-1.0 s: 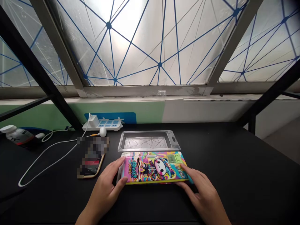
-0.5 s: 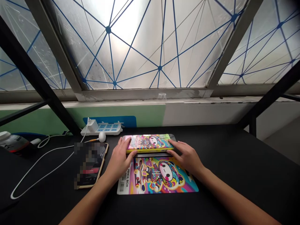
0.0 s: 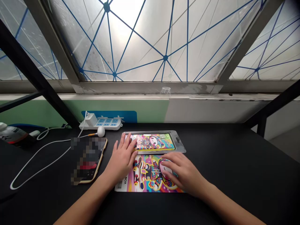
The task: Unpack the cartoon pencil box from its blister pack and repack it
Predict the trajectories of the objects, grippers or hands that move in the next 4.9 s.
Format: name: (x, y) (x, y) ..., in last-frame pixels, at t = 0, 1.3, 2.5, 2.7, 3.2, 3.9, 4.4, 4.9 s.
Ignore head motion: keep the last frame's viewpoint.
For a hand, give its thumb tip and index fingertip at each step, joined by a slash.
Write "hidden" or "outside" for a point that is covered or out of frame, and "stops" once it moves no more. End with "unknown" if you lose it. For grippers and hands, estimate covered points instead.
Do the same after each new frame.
cartoon pencil box: (151, 142) (142, 155) (144, 157) (154, 163) (153, 162) hidden hidden hidden
clear plastic blister tray: (154, 142) (143, 154) (149, 155) (158, 160) (148, 155) hidden hidden hidden
cartoon printed backing card: (155, 174) (190, 163) (204, 166) (200, 168) (196, 168) (156, 163) (159, 163) (161, 168)
left hand: (135, 150)/(136, 141) (139, 155)/(140, 147) (142, 161)/(143, 150) (151, 172)/(155, 158) (119, 139)/(125, 135) (114, 138)/(122, 135) (127, 147)/(121, 136) (130, 144)/(127, 138)
right hand: (164, 171)/(160, 163) (179, 146)/(183, 149) (183, 149)/(186, 151) (179, 150)/(181, 152) (182, 156)/(181, 151) (140, 153)/(141, 144) (179, 152)/(178, 147) (187, 161)/(186, 154)

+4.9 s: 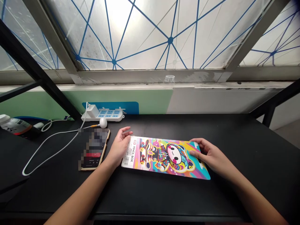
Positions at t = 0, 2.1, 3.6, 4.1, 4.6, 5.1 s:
cartoon pencil box: hidden (160, 153) hidden (135, 152) (145, 149) (154, 146)
clear plastic blister tray: hidden (163, 153) hidden (133, 153) (127, 143) (155, 147)
cartoon printed backing card: (164, 157) (164, 154) (166, 153) (180, 150) (179, 149) (200, 146)
left hand: (133, 135)/(129, 129) (137, 156)/(127, 136) (130, 157)/(130, 148) (126, 154)/(125, 151) (153, 146)/(149, 131) (154, 148)/(149, 133)
right hand: (190, 150)/(189, 143) (190, 161)/(195, 143) (159, 170)/(153, 154) (174, 173)/(167, 152) (152, 166)/(149, 145) (185, 154)/(174, 140)

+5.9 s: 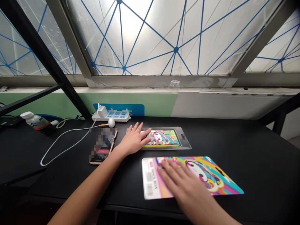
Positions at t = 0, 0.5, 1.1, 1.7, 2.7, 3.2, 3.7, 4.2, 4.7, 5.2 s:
cartoon pencil box: (157, 138) (156, 135) (155, 135) (155, 135) (162, 161) (165, 165) (166, 164) (163, 162) (160, 162) (161, 165)
cartoon printed backing card: (190, 177) (163, 161) (156, 147) stops
left hand: (149, 139)/(149, 130) (150, 136)/(151, 128) (150, 136)/(150, 130) (147, 132)/(145, 126) (139, 173)/(137, 150) (142, 175)/(133, 146) (141, 168)/(138, 153) (141, 168)/(136, 151) (141, 173)/(135, 146) (133, 164)/(141, 154)
right hand: (183, 178)/(163, 164) (138, 184)/(138, 155) (165, 137)/(165, 129) (165, 137)/(168, 129) (182, 177)/(181, 158) (190, 148)/(184, 147) (192, 183)/(189, 158) (188, 157)/(191, 151) (160, 153)/(160, 152) (165, 160)/(166, 156)

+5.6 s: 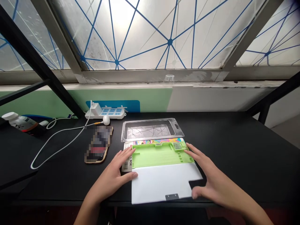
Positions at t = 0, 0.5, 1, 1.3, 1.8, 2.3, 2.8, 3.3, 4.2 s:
cartoon pencil box: (162, 160) (161, 155) (158, 154) (153, 125) (151, 129) (152, 130) (153, 130) (150, 128) (147, 137)
clear plastic blister tray: (152, 129) (152, 129) (152, 129) (152, 129) (152, 129) (153, 129) (154, 132) (152, 129) (149, 140)
cartoon printed backing card: (154, 142) (154, 142) (154, 142) (154, 142) (154, 142) (154, 142) (156, 156) (168, 164) (193, 142)
left hand: (135, 172)/(134, 149) (123, 160)/(129, 148) (134, 164)/(129, 144) (141, 135)/(134, 120) (138, 137)/(133, 125) (140, 137)/(135, 126) (150, 135)/(148, 124) (150, 134)/(147, 123) (150, 139)/(147, 131)
right hand: (189, 189)/(185, 152) (191, 163)/(187, 147) (188, 162)/(186, 147) (177, 132)/(176, 122) (173, 135)/(170, 126) (171, 136)/(168, 130) (155, 175)/(148, 148) (157, 153)/(160, 150) (183, 131)/(191, 138)

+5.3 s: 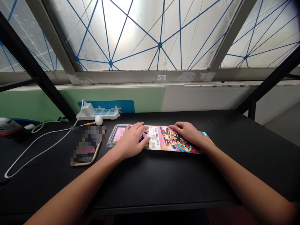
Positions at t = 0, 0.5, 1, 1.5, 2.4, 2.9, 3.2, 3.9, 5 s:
cartoon pencil box: (141, 137) (147, 139) (141, 139) hidden hidden hidden hidden (156, 127) (153, 134)
clear plastic blister tray: (142, 137) (150, 139) (145, 139) hidden hidden hidden hidden (156, 126) (154, 134)
cartoon printed backing card: (180, 139) (187, 141) (181, 140) (154, 140) (159, 140) (158, 138) (157, 133) (157, 136) (154, 145)
left hand: (149, 137)/(148, 131) (129, 113)/(135, 117) (119, 111)/(127, 117) (119, 111)/(127, 116) (127, 128)/(130, 121) (138, 124)/(135, 127) (140, 123)/(134, 124) (145, 130)/(137, 129) (146, 142)/(145, 126)
right hand: (169, 126)/(175, 133) (177, 134)/(177, 130) (172, 134)/(172, 126) (140, 134)/(144, 127) (166, 128)/(169, 132) (168, 124)/(173, 127) (167, 129)/(176, 124) (169, 133)/(174, 130) (163, 144)/(167, 143)

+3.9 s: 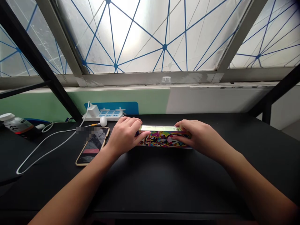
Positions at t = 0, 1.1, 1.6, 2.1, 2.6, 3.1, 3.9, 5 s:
cartoon pencil box: (160, 129) (157, 136) (159, 133) (160, 135) (160, 134) (158, 142) hidden (153, 136)
clear plastic blister tray: (160, 128) (158, 137) (160, 133) (160, 135) (161, 134) (159, 143) hidden (155, 136)
cartoon printed backing card: (162, 139) (159, 148) (161, 135) (161, 132) (161, 130) (159, 134) (164, 135) (215, 143)
left hand: (149, 132)/(141, 131) (150, 144)/(148, 128) (149, 144)/(151, 123) (147, 129)/(143, 117) (152, 139)/(148, 128) (155, 141)/(149, 135) (154, 141)/(147, 125) (145, 138)/(141, 130)
right hand: (174, 136)/(179, 133) (168, 148)/(172, 147) (168, 135)/(170, 121) (169, 141)/(172, 124) (170, 140)/(174, 132) (167, 145)/(166, 136) (170, 155)/(164, 136) (204, 144)/(187, 133)

